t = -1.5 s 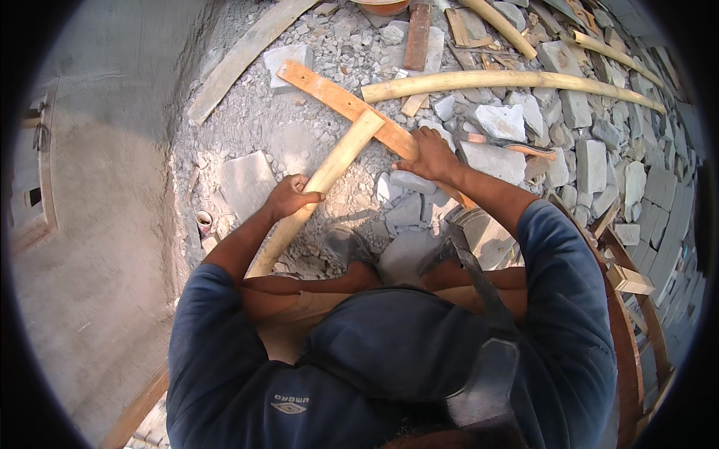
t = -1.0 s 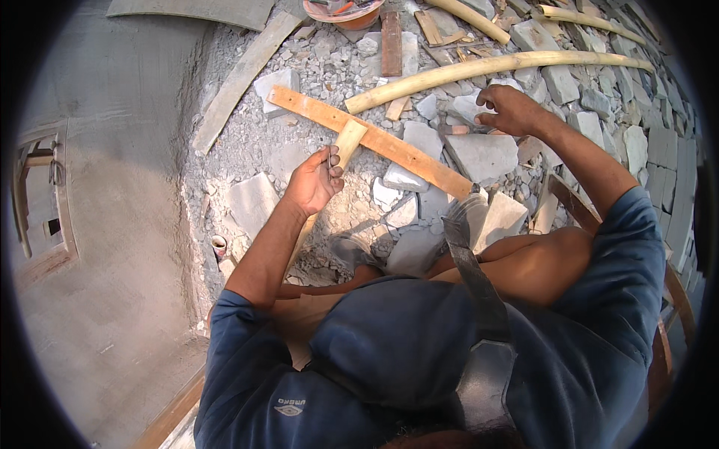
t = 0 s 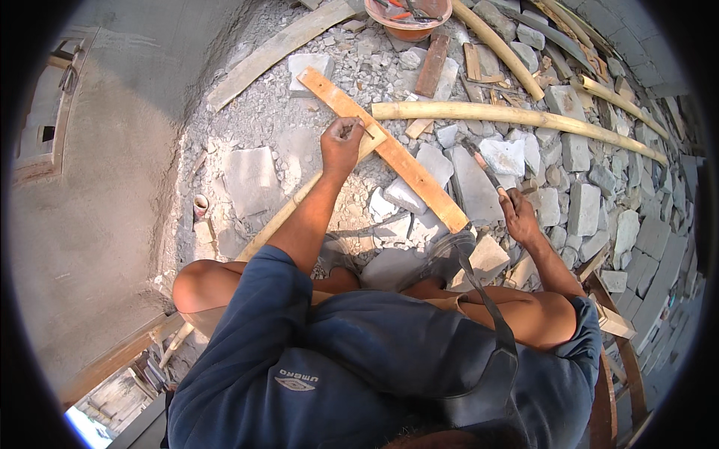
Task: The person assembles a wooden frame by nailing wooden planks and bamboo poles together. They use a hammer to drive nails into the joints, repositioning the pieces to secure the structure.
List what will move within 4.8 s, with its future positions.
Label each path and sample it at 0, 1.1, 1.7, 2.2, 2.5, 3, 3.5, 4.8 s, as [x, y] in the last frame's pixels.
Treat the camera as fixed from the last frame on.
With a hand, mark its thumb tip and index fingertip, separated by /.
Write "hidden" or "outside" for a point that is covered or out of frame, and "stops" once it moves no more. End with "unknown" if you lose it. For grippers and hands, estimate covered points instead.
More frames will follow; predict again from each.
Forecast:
long bamboo pole: [275, 224] [275, 224] [279, 216] [282, 212] [352, 150] [272, 218] stops
claw hammer: [490, 174] [474, 179] [467, 173] [467, 173] [467, 173] [467, 173] [467, 179] [385, 125]
metal nail: [366, 131] [326, 128] hidden hidden hidden hidden [344, 132] [363, 131]
left hand: [362, 124]/[359, 123] [329, 136]/[332, 130] [370, 159]/[353, 139] [369, 156]/[350, 140] [368, 155]/[352, 144] [340, 128]/[340, 125] [344, 116]/[350, 116] [367, 132]/[365, 130]
right hand: [502, 198]/[507, 203] [482, 203]/[489, 197] [424, 206]/[436, 177] [415, 202]/[426, 177] [415, 208]/[423, 180] [429, 196]/[443, 173] [475, 197]/[484, 188] [416, 170]/[432, 176]

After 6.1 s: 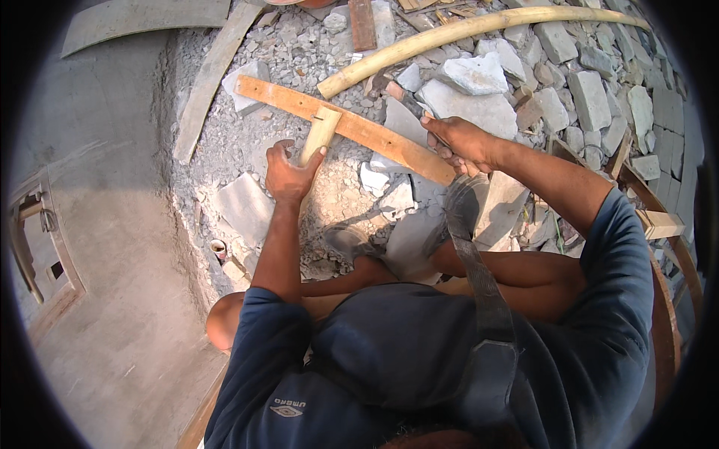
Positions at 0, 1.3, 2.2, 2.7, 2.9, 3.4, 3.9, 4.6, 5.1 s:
long bamboo pole: [309, 159] [261, 254] [254, 265] [306, 168] [308, 171] [307, 185] [307, 172] [263, 263] [259, 262]
claw hammer: [413, 107] [366, 112] [354, 127] [356, 125] [366, 123] [379, 118] [344, 130] [302, 156] [327, 144]
left hand: [318, 150]/[293, 150] [332, 160]/[316, 152] [302, 103]/[308, 124] [313, 95]/[320, 120] [311, 96]/[315, 121] [308, 96]/[312, 120] [305, 97]/[311, 122] [311, 98]/[316, 117] [310, 95]/[318, 115]
right hand: [424, 123]/[436, 149] [407, 106]/[427, 126] [400, 116]/[420, 134] [399, 135]/[420, 155] [393, 137]/[415, 159] [389, 143]/[408, 165] [401, 150]/[410, 143] [381, 151]/[395, 142] [388, 152]/[404, 148]

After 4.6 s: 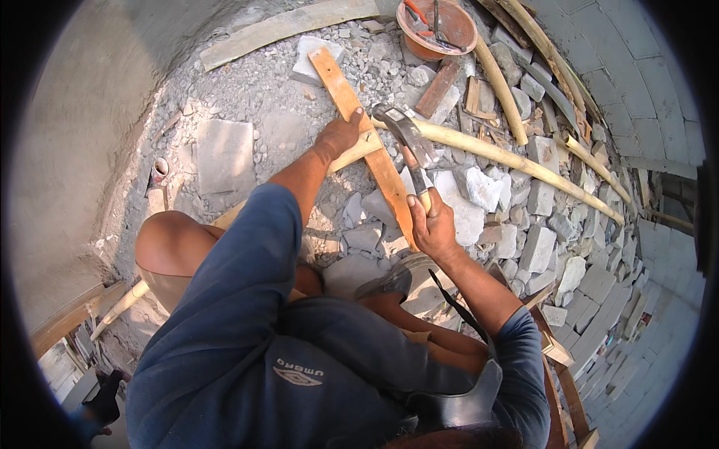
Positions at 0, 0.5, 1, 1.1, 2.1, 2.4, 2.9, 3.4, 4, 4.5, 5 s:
long bamboo pole: [234, 214] [237, 212] [239, 210] [240, 210] [243, 211] [247, 208] [246, 210] [241, 214] [243, 214] [337, 169] [239, 222]
claw hammer: [415, 171] [473, 189] [504, 221] [402, 172] [418, 140] [404, 170] [420, 148] [436, 140] [408, 169] [434, 192] [478, 248]
left hand: [360, 115]/[344, 130] [365, 112]/[349, 130] [367, 112]/[350, 131] [369, 113]/[352, 132] [364, 114]/[349, 133] [370, 115]/[355, 133] [363, 110]/[349, 130] [359, 115]/[344, 135] [363, 117]/[348, 136] [357, 117]/[341, 135] [353, 110]/[359, 116]
right hand: [408, 200]/[417, 200] [426, 206]/[431, 210] [459, 219]/[446, 221] [410, 201]/[417, 210] [419, 184]/[425, 196] [412, 205]/[426, 211] [419, 184]/[427, 195] [427, 181]/[433, 197] [416, 204]/[424, 212] [450, 223]/[461, 228] [480, 253]/[489, 259]

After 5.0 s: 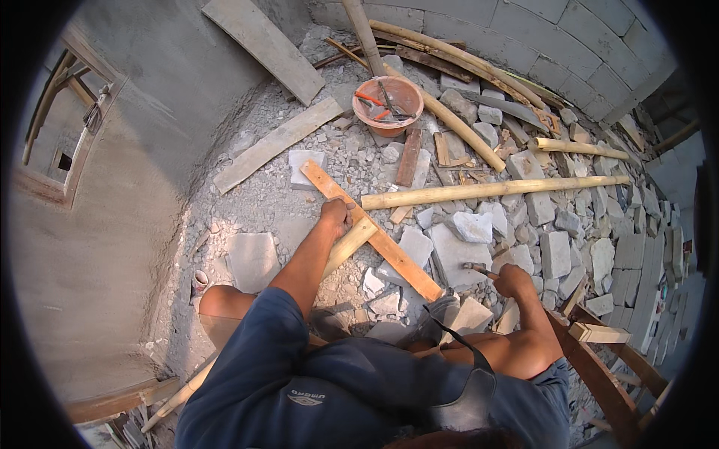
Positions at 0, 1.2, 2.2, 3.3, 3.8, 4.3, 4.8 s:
claw hammer: [490, 274] [491, 279] [489, 258] [396, 224] [403, 212] [403, 209] [400, 191]
weathered grey board: [276, 141] [287, 137] [248, 159] [329, 216] [329, 210] [326, 212] [318, 210]
left hand: [343, 201]/[349, 204] [268, 170]/[251, 152] [251, 188]/[241, 183] [326, 262]/[300, 234] [323, 265]/[299, 236] [322, 266]/[298, 237] [319, 246]/[295, 236]
right hand: [493, 277]/[505, 279] [499, 285]/[506, 290] [496, 261]/[508, 258] [422, 233]/[436, 240] [435, 217]/[450, 224] [437, 213]/[453, 218] [429, 201]/[446, 212]

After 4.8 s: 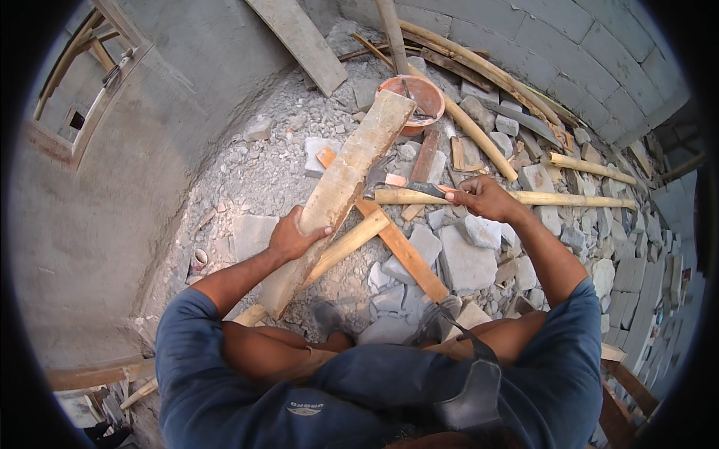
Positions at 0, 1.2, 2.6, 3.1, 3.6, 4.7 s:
claw hammer: [419, 186] [370, 173] [274, 165] [313, 207] [357, 180] [438, 173]
weathered grey board: [337, 193] [285, 177] [198, 134] [200, 140] [206, 161] [216, 224]
left hand: [331, 232]/[306, 220] [283, 180]/[260, 201] [230, 25]/[221, 52] [183, 44]/[183, 62] [167, 91]/[155, 91] [130, 261]/[134, 249]
right hand: [447, 198]/[461, 212] [398, 189]/[422, 206] [306, 188]/[332, 190] [330, 233]/[339, 232] [382, 213]/[395, 216] [461, 216]/[467, 225]

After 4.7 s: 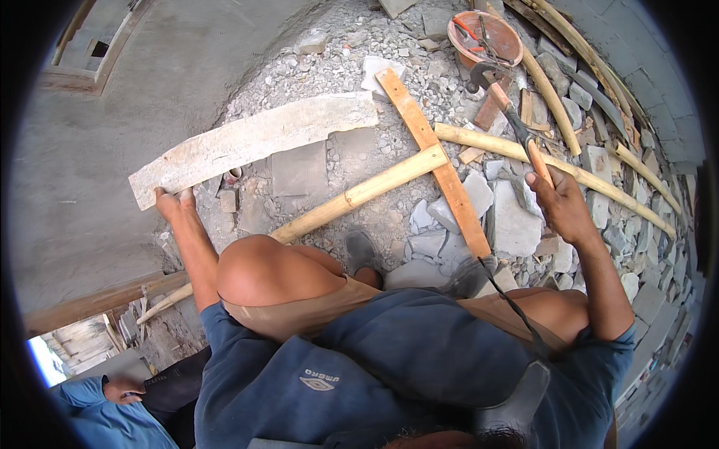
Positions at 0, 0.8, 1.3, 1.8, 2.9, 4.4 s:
claw hammer: [516, 122] [560, 153] [526, 159] [488, 159] [488, 139] [485, 142]
weathered grey board: [253, 137] [336, 153] [354, 146] [342, 137] [336, 166] [329, 161]
left hand: [154, 180]/[159, 166] [367, 100]/[358, 102] [381, 95]/[366, 88] [439, 123]/[437, 126] [348, 123]/[341, 122] [396, 93]/[394, 93]
right hand: [530, 178]/[533, 189] [558, 213]/[559, 232] [533, 214]/[541, 229] [514, 200]/[530, 206] [503, 171]/[505, 185] [501, 181]/[505, 189]

